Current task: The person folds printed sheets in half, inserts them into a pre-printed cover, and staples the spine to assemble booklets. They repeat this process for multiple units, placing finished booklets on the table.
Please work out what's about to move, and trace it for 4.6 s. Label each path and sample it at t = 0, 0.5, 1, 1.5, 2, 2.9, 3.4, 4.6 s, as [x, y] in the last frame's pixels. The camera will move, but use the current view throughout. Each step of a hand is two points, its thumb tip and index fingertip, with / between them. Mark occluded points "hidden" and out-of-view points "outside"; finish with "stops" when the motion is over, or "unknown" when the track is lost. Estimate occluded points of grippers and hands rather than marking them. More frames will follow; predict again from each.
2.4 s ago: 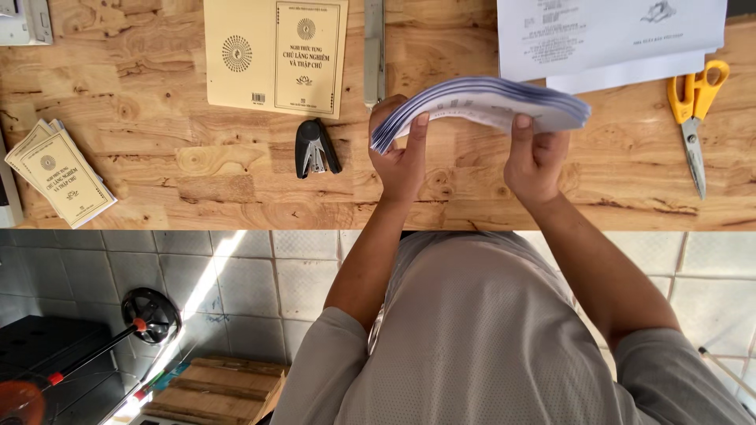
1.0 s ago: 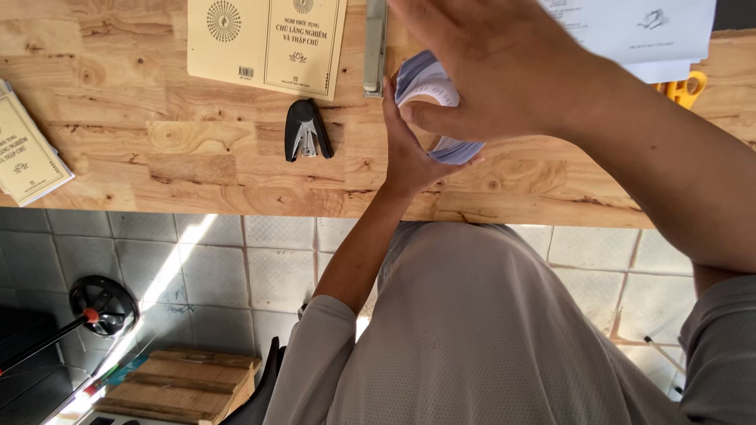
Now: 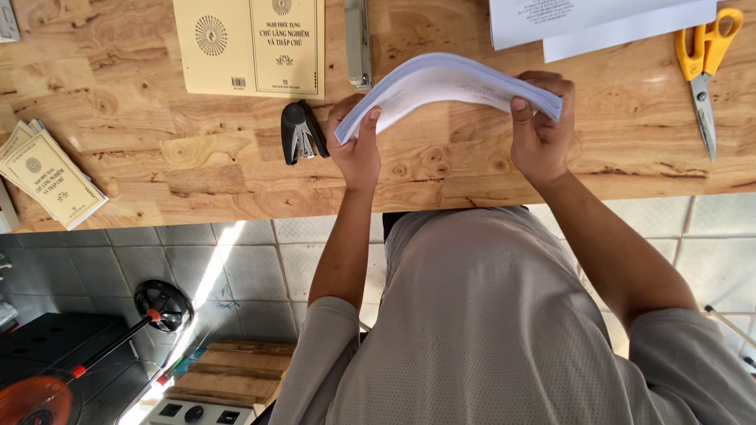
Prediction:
thick stack of white printed sheets: [443, 80] [447, 96] [437, 145] [440, 144] [433, 149] [435, 148] [437, 147] [444, 141]
left hand: [377, 112]/[362, 102] [372, 115]/[360, 102] [453, 106]/[440, 82] [447, 104]/[439, 84] [434, 113]/[439, 98] [426, 123]/[432, 95] [426, 122]/[433, 107] [434, 116]/[438, 100]
right hand: [519, 101]/[533, 89] [514, 99]/[528, 82] [491, 116]/[508, 109] [491, 127]/[517, 75] [497, 128]/[518, 86] [493, 132]/[519, 78] [514, 120]/[534, 71] [497, 146]/[498, 133]

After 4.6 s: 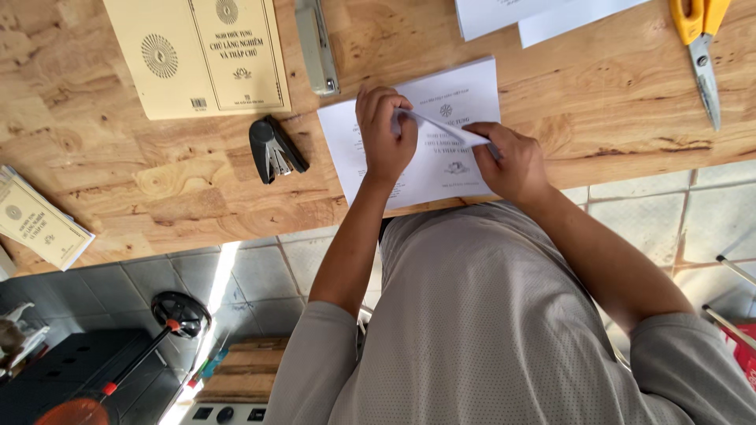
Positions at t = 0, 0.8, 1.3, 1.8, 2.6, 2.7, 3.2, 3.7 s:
thin set of printed sheets: [435, 139] outside outside outside outside outside hidden hidden
left hand: [404, 115]/[405, 99] [377, 160]/[381, 143] [433, 91]/[419, 61] [471, 42]/[463, 14] [435, 79]/[422, 57] [422, 102]/[412, 81] [417, 97]/[410, 84] [416, 105]/[410, 106]
right hand: [475, 141]/[474, 127] outside outside [633, 53]/[690, 20] [501, 103]/[503, 82] [476, 117]/[484, 75] [466, 117]/[479, 63] [483, 112]/[487, 84]

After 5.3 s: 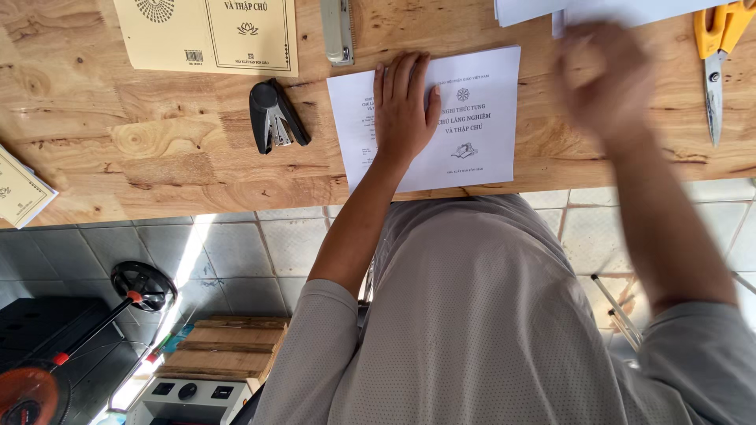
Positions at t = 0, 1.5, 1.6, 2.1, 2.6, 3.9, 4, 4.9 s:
thin set of printed sheets: hidden hidden [453, 126] [451, 128] [451, 146] [452, 129] [453, 130] [437, 134]
left hand: [436, 87]/[425, 54] [442, 98]/[427, 60] [442, 98]/[428, 61] [444, 101]/[429, 63] [428, 102]/[420, 106] [432, 106]/[418, 111] [433, 105]/[418, 110] [374, 111]/[399, 92]

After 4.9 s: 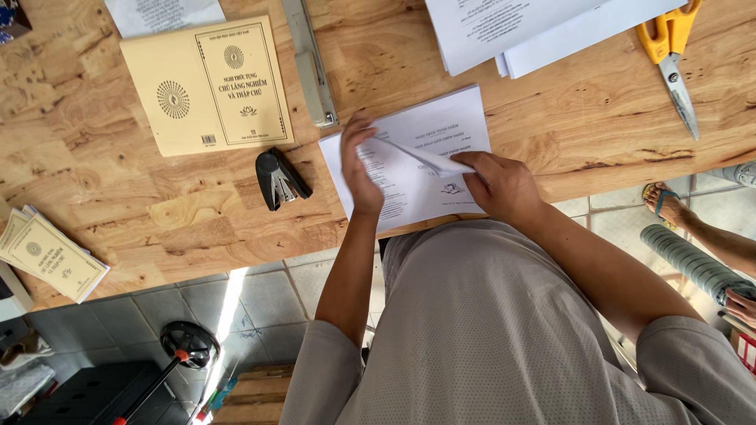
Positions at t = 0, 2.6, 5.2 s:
thin set of printed sheets: [416, 168] [530, 65] [530, 65]
left hand: [355, 158]/[377, 137] [417, 135]/[405, 112] [419, 134]/[410, 109]
right hand: [466, 174]/[457, 161] [608, 44]/[630, 44] [494, 54]/[495, 41]

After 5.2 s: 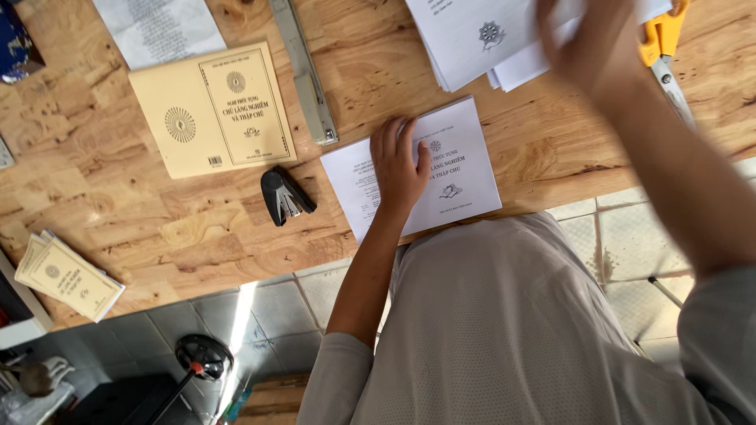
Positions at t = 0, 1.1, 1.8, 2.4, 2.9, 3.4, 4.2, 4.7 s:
thick stack of white printed sheets: [418, 169] [419, 169] [420, 171] [419, 172] [408, 207] [420, 170] stops
thin set of printed sheets: hidden [434, 171] [431, 182] [430, 183] [442, 128] [533, 55] outside outside
left hand: [422, 144]/[412, 120] [415, 148]/[413, 126] [410, 151]/[411, 152] [412, 154]/[407, 145] [321, 187]/[297, 166] [406, 145]/[395, 125] [413, 138]/[403, 118] [414, 136]/[402, 115]
right hand: [490, 66]/[490, 53] [464, 146]/[467, 104] [477, 146]/[488, 100] [482, 159]/[480, 120] [530, 104]/[538, 122] outside/[600, 4] [462, 141]/[466, 97] [459, 140]/[464, 88]

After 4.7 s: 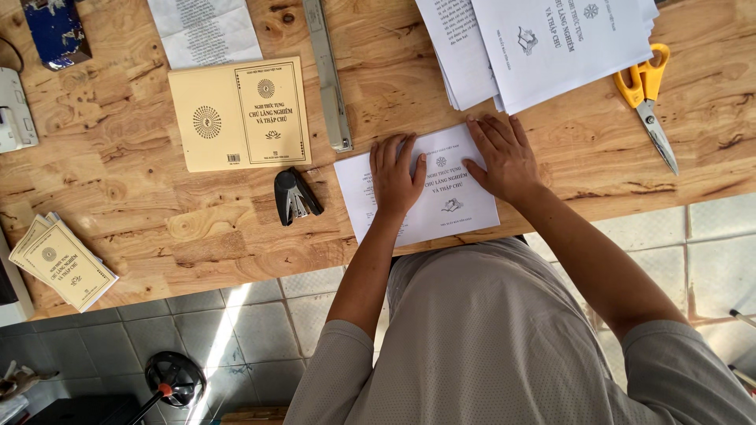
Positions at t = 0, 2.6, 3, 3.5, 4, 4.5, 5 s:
left hand: [423, 155]/[414, 136] [421, 154]/[412, 133] [422, 154]/[412, 133] [422, 157]/[412, 136] [411, 164]/[404, 168] [416, 169]/[403, 164] [413, 168]/[404, 172]
right hand: [464, 162]/[471, 115] [729, 68]/outside [476, 169]/[476, 135] [469, 167]/[475, 125] [474, 169]/[489, 118] [474, 170]/[490, 119] [471, 175]/[477, 130]

